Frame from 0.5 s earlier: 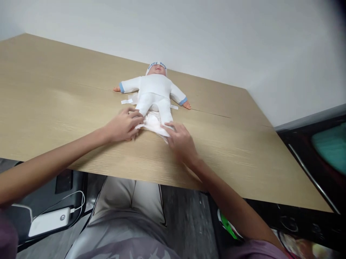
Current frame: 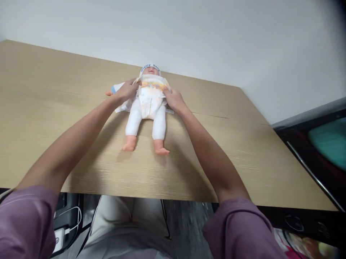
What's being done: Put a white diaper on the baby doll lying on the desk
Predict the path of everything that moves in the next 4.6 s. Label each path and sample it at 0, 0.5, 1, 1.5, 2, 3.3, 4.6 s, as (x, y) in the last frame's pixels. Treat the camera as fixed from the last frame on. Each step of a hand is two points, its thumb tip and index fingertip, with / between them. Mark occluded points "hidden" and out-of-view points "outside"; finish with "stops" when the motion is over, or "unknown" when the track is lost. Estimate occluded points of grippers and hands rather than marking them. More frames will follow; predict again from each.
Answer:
baby doll in white outfit: (150, 99) (149, 115) stops
white diaper with orange print: (151, 97) (150, 122) (151, 126) (154, 130) (151, 132) (145, 129) (144, 126)
left hand: (143, 81)/(139, 88) (139, 105)/(131, 113) (154, 104)/(155, 101) (169, 126)/(166, 111) (166, 125)/(166, 111) (120, 129)/(110, 130) (138, 109)/(133, 114)
right hand: (161, 84)/(159, 90) (162, 107)/(160, 113) (173, 129)/(178, 130) (178, 125)/(181, 131) (162, 113)/(164, 116) (133, 109)/(130, 103) (140, 108)/(135, 100)

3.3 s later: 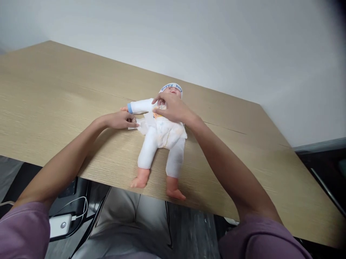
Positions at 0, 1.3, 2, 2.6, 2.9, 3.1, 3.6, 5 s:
white diaper with orange print: (165, 131) (164, 129) (167, 131) (167, 126) (167, 124) (167, 124) (167, 126) (167, 127)
left hand: (140, 128)/(130, 127) (160, 112)/(153, 115) (162, 120)/(158, 122) (162, 144)/(152, 141) (161, 138)/(155, 138) (161, 138)/(156, 137) (160, 136)/(151, 127) (165, 136)/(160, 133)
right hand: (154, 111)/(153, 105) (162, 111)/(158, 103) (174, 134)/(175, 131) (166, 144)/(169, 147) (167, 141)/(167, 143) (167, 144)/(166, 143) (169, 141)/(179, 135) (167, 141)/(169, 143)

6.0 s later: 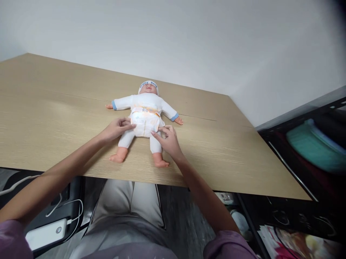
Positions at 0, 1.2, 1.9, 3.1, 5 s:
baby doll in white outfit: (146, 111) (157, 156) (133, 240) (140, 251) (122, 256)
white diaper with orange print: (144, 122) (174, 179) (152, 254) outside (142, 182)
left hand: (138, 126)/(135, 124) (124, 172)/(118, 152) outside/(102, 240) outside outside
right hand: (152, 132)/(154, 132) (174, 134)/(167, 126) (150, 208)/(145, 200) (160, 249)/(158, 253) (157, 189)/(158, 186)

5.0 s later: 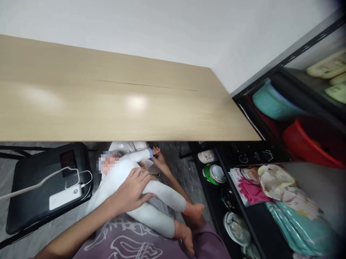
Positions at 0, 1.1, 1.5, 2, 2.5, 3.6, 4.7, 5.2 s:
baby doll in white outfit: (129, 186) (134, 195) (148, 165) (140, 122) (137, 102) (135, 79) stops
white diaper with orange print: (138, 149) hidden hidden (143, 157) (143, 157) (143, 157) (143, 157) (141, 162)
left hand: (157, 194)/(156, 184) (105, 208)/(99, 194) (113, 164)/(109, 146) (118, 117)/(111, 110) (117, 96)/(109, 88) (107, 80)/(100, 76) (100, 74)/(98, 73) (131, 166)/(131, 168)
right hand: (150, 151)/(152, 150) (146, 163)/(141, 156) (178, 144)/(177, 136) (164, 116)/(166, 112) (156, 97)/(159, 95) (164, 88)/(166, 83) (165, 88)/(167, 82) (153, 157)/(152, 159)

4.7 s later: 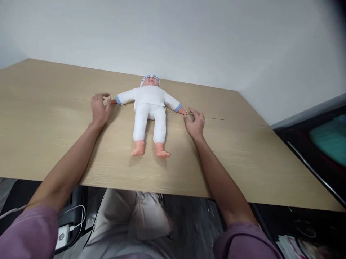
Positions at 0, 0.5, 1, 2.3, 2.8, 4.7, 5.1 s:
baby doll in white outfit: (150, 103) (150, 103) (150, 103) (150, 103) (150, 103) (151, 96) (150, 102)
white diaper with orange print: (150, 217) (147, 218) (146, 222) (147, 216) (142, 188) (147, 130) (145, 133)
left hand: (112, 98)/(111, 95) (133, 226)/(132, 223) (152, 220)/(148, 212) (146, 238)/(138, 199) (131, 148)/(148, 135) (160, 110)/(171, 100) (149, 129)/(158, 121)
right hand: (186, 115)/(187, 107) (165, 213)/(162, 210) (144, 208)/(151, 212) (138, 182)/(142, 160) (137, 177)/(140, 160) (150, 116)/(153, 113) (164, 127)/(156, 117)

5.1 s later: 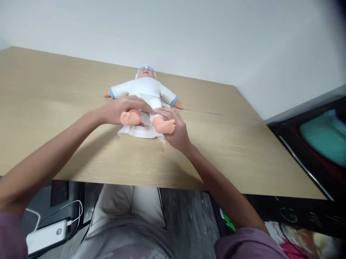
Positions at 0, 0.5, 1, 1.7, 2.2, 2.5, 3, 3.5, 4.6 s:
baby doll in white outfit: (145, 95) (141, 98) (140, 103) stops
white diaper with orange print: (143, 129) (143, 129) (143, 129) (141, 129) (146, 108) (146, 105) (144, 115) (147, 121) (143, 117)
left hand: (145, 123)/(154, 115) (117, 129)/(133, 129) (128, 134)/(134, 130) (127, 136)/(129, 135) (133, 95)/(133, 93) (138, 92)/(137, 93) (136, 92)/(137, 91) (161, 119)/(160, 109) (121, 111)/(117, 109)
right hand: (160, 122)/(152, 111) (167, 133)/(159, 132) (159, 140)/(156, 129) (160, 139)/(153, 135) (164, 102)/(161, 107) (156, 92)/(156, 98) (165, 110)/(165, 110) (167, 120)/(174, 127) (155, 111)/(151, 104)

